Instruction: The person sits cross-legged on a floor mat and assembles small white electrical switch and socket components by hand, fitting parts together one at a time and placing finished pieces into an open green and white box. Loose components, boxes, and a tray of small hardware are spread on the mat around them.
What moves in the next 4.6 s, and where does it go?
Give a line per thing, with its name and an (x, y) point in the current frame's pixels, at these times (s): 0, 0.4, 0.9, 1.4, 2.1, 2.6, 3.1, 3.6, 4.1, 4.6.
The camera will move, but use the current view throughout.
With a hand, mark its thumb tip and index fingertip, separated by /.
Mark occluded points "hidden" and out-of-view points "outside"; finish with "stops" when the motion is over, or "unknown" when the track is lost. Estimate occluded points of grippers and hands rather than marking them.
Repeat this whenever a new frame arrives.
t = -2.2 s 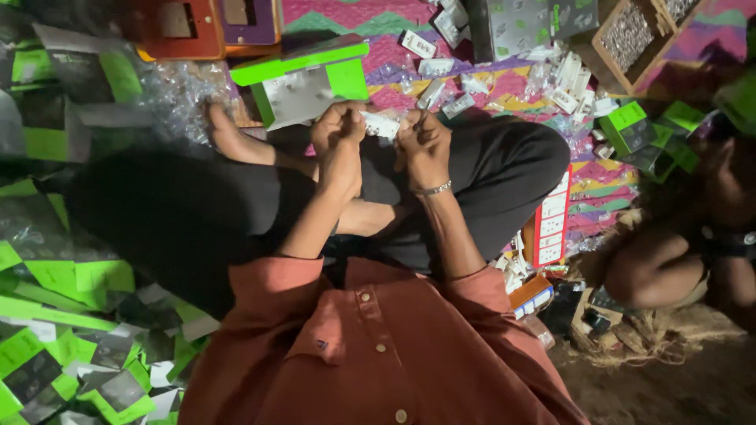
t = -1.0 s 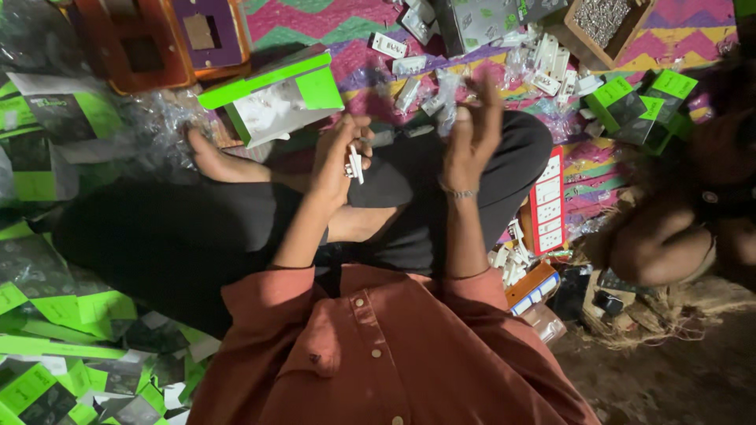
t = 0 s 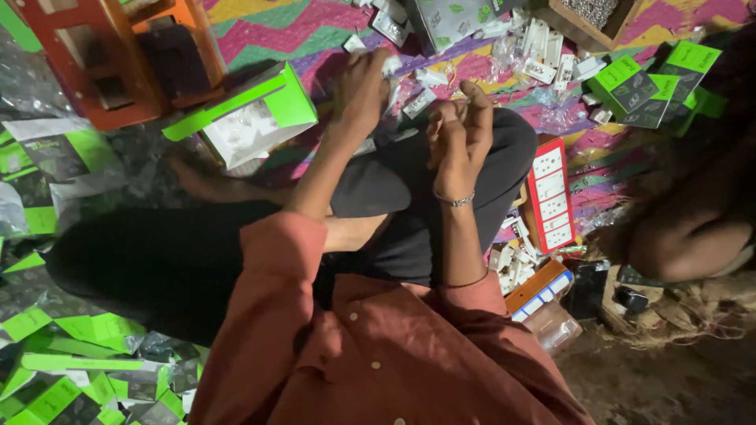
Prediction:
white switch module: (391, 66) (348, 109) (365, 137) (346, 139) (351, 126) (366, 130) (367, 138) (365, 141) (369, 135) (351, 131)
clear plastic wrapper: (391, 68) (353, 111) (367, 134) (361, 131) (351, 126) (367, 129) (367, 135) (367, 134) (372, 131) (361, 127)
left hand: (392, 72)/(391, 35) (361, 117)/(355, 93) (334, 117)/(364, 123) (354, 131)/(352, 114) (360, 133)/(359, 117) (360, 132)/(369, 118) (354, 134)/(363, 123) (360, 125)/(371, 140) (372, 144)/(366, 129) (357, 139)/(362, 120)
right hand: (449, 114)/(465, 86) (393, 127)/(396, 110) (362, 147)/(370, 122) (352, 152)/(355, 134) (367, 129)/(365, 129) (387, 113)/(384, 132) (386, 113)/(390, 135) (371, 139)/(373, 128) (385, 122)/(388, 118) (377, 114)/(385, 118)

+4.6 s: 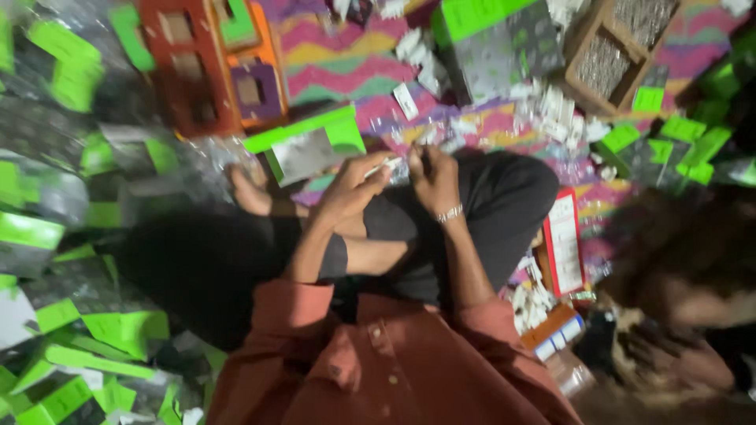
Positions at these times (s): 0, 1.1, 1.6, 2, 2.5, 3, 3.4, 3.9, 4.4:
white switch module: (384, 166) (399, 162) (384, 163) (380, 166) (394, 169) (405, 168) (415, 174) (394, 123) hidden
clear plastic wrapper: (393, 164) (400, 161) (387, 163) (386, 164) (408, 164) (413, 166) (446, 153) hidden hidden
left hand: (389, 174)/(395, 158) (393, 161)/(388, 149) (396, 169)/(396, 165) (374, 168)/(374, 155) (375, 166)/(372, 169) (398, 167)/(395, 164) (406, 180)/(405, 175) (372, 120)/(395, 112) (399, 153)/(400, 136)
right hand: (410, 154)/(415, 158) (409, 158)/(409, 163) (402, 164)/(401, 158) (400, 164)/(403, 152) (423, 157)/(426, 150) (427, 161)/(425, 160) (490, 144)/(491, 142) (491, 145)/(518, 122) (483, 142)/(488, 134)

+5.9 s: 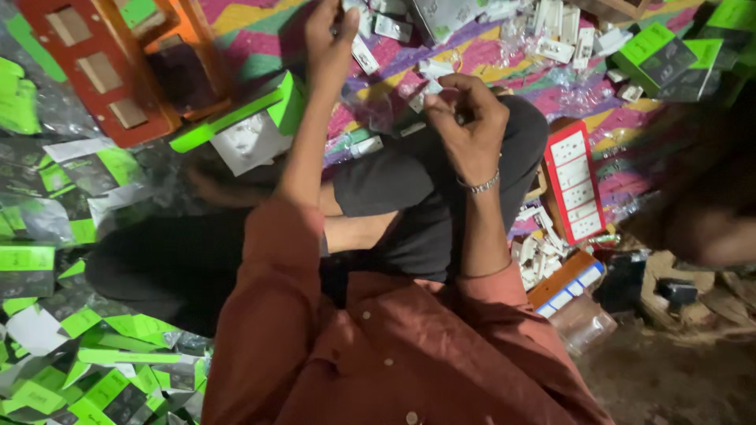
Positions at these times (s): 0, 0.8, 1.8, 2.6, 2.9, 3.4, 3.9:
white switch module: (352, 7) (342, 97) (352, 117) (360, 139) (355, 140) (344, 135) (356, 138)
small thin hand tool: hidden (367, 119) (367, 118) (387, 140) (384, 145) (354, 126) (375, 126)
left hand: outside (323, 94)/(343, 67) (369, 121)/(365, 103) (369, 140)/(366, 130) (361, 145)/(360, 132) (362, 130)/(357, 122) (358, 136)/(361, 120)
right hand: (432, 98)/(443, 85) (381, 128)/(376, 112) (384, 135)/(371, 113) (374, 146)/(371, 124) (367, 153)/(363, 136) (355, 143)/(368, 135) (373, 128)/(374, 125)

